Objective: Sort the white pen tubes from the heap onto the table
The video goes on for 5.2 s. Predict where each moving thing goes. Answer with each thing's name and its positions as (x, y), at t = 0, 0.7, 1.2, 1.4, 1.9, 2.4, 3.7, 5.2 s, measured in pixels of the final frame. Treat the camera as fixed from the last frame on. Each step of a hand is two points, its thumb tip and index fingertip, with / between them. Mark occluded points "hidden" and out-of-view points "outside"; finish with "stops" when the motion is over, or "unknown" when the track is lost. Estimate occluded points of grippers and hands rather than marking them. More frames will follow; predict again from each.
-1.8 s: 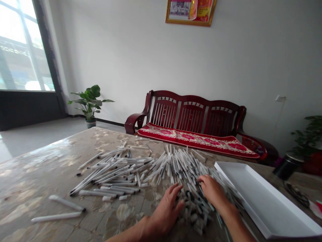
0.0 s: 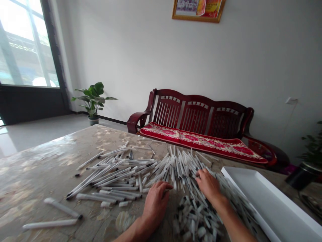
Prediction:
left hand: (166, 193)/(173, 190) (168, 196)/(175, 194) (168, 196)/(175, 194) (168, 197)/(176, 195) (168, 197)/(175, 195) (168, 196)/(175, 196) (180, 207)/(187, 201) (148, 162)/(149, 160)
right hand: (198, 178)/(196, 176) (201, 186)/(195, 187) (200, 180)/(191, 177) (201, 178)/(193, 178) (199, 179)/(193, 181) (197, 181)/(193, 180) (191, 184)/(182, 182) (202, 186)/(196, 183)

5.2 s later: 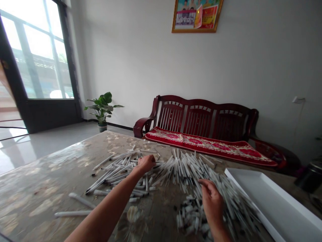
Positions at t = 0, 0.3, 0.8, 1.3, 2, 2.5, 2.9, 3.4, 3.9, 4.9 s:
white pen tube: (152, 162) (168, 164) (183, 192) (178, 184) (173, 182) (173, 182) (173, 181) (173, 182) (173, 182) (168, 180)
left hand: (154, 164)/(154, 162) (169, 170)/(169, 169) (184, 197)/(183, 196) (175, 182)/(175, 183) (172, 178)/(169, 178) (171, 178)/(168, 178) (171, 178)/(168, 179) (171, 177)/(168, 179) (172, 177)/(168, 180) (167, 174)/(163, 178)
right hand: (203, 185)/(198, 182) (208, 180)/(202, 179) (190, 187)/(192, 202) (195, 185)/(192, 189) (187, 188)/(186, 198) (186, 187)/(184, 195) (186, 188)/(184, 193) (186, 187)/(184, 189) (186, 187)/(184, 190) (187, 191)/(186, 188)

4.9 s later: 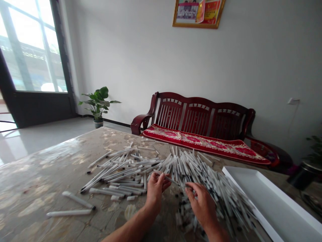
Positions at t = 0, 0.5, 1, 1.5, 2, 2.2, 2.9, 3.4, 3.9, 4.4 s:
white pen tube: (167, 178) (156, 169) (167, 164) hidden hidden hidden hidden hidden hidden hidden
white pen tube with black tip: hidden hidden hidden hidden (164, 190) (156, 202) (153, 199) (178, 183) (170, 176) (171, 177)
white pen tube: hidden hidden hidden hidden hidden hidden (149, 162) (153, 161) (156, 169) (158, 171)
thin pen ink refill: (184, 188) (198, 186) (192, 182) (174, 173) hidden hidden hidden hidden hidden hidden
left hand: (166, 172)/(162, 176) (155, 166)/(156, 164) (169, 169)/(165, 162) (152, 163)/(153, 157) (150, 165)/(153, 164) (150, 169)/(154, 168) (153, 167)/(153, 168) (159, 163)/(158, 162) (166, 170)/(163, 172) (169, 172)/(166, 175)
right hand: (187, 188)/(185, 186) (197, 184)/(196, 188) (194, 184)/(190, 182) (190, 181)/(185, 177) (189, 179)/(186, 182) (190, 175)/(188, 178) (155, 226)/(152, 213) (183, 189)/(177, 181) (183, 177)/(181, 188) (182, 183)/(180, 183)

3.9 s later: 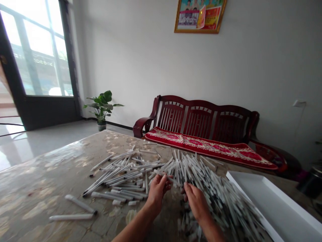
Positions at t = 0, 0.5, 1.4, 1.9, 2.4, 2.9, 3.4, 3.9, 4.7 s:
white pen tube: (158, 173) (160, 175) (161, 177) (161, 177) (160, 177) (157, 177) (157, 176) (161, 182) (167, 179)
left hand: (168, 174)/(166, 176) (171, 177)/(168, 180) (172, 178)/(169, 179) (173, 179)/(169, 179) (172, 179)/(169, 180) (170, 177)/(167, 181) (169, 176)/(165, 179) (178, 186)/(180, 185) (169, 174)/(168, 177)
right hand: (186, 182)/(183, 194) (184, 188)/(182, 189) (189, 184)/(185, 194) (189, 184)/(185, 193) (187, 185)/(184, 193) (185, 188)/(183, 187) (187, 188)/(185, 188) (193, 184)/(189, 180) (179, 193)/(176, 197)

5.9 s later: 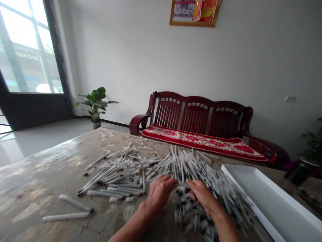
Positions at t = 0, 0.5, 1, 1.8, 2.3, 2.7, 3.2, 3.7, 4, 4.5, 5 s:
white pen tube: (179, 184) (169, 172) (168, 165) hidden hidden hidden hidden hidden hidden hidden hidden
white pen tube: hidden hidden hidden hidden (144, 161) (178, 181) (178, 181) (169, 176) (169, 176) stops
left hand: (178, 186)/(179, 186) (170, 177)/(171, 176) (169, 173)/(167, 160) (142, 167)/(145, 164) (144, 163)/(146, 163) (175, 182)/(175, 183) (173, 183)/(178, 184) (165, 168)/(161, 168) (167, 170)/(162, 170) (167, 171)/(162, 172) (167, 172)/(163, 173)
right hand: (186, 178)/(186, 191) (184, 187)/(183, 189) (191, 178)/(187, 182) (175, 190)/(172, 187) (180, 186)/(177, 188) (188, 178)/(183, 186) (188, 180)/(187, 188) (184, 181)/(181, 191) (183, 181)/(180, 191) (182, 181)/(181, 183) (185, 179)/(182, 188)

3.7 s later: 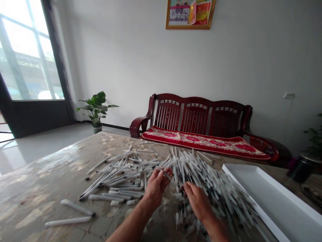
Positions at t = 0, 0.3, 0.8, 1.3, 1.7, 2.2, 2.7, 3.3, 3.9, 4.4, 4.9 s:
white pen tube: (169, 177) (170, 177) (170, 177) (172, 178) (172, 178) (172, 178) (168, 176) (166, 175) (164, 173) (170, 179) (172, 164)
thin pen ink refill: hidden hidden hidden hidden hidden hidden (182, 181) (181, 182) (195, 179) (182, 189) (192, 183)
left hand: (165, 169)/(162, 170) (167, 171)/(163, 172) (167, 172)/(163, 174) (167, 173)/(164, 175) (168, 173)/(164, 175) (168, 173)/(164, 175) (165, 171)/(160, 174) (163, 170)/(159, 173) (161, 168)/(160, 169) (172, 172)/(167, 174) (177, 162)/(175, 164)
right hand: (185, 182)/(182, 192) (183, 182)/(181, 192) (183, 182)/(181, 184) (185, 180)/(183, 190) (186, 179)/(183, 189) (184, 182)/(182, 188) (184, 185)/(183, 184) (187, 183)/(185, 187) (195, 179)/(194, 181) (181, 188)/(181, 195) (191, 181)/(188, 183)

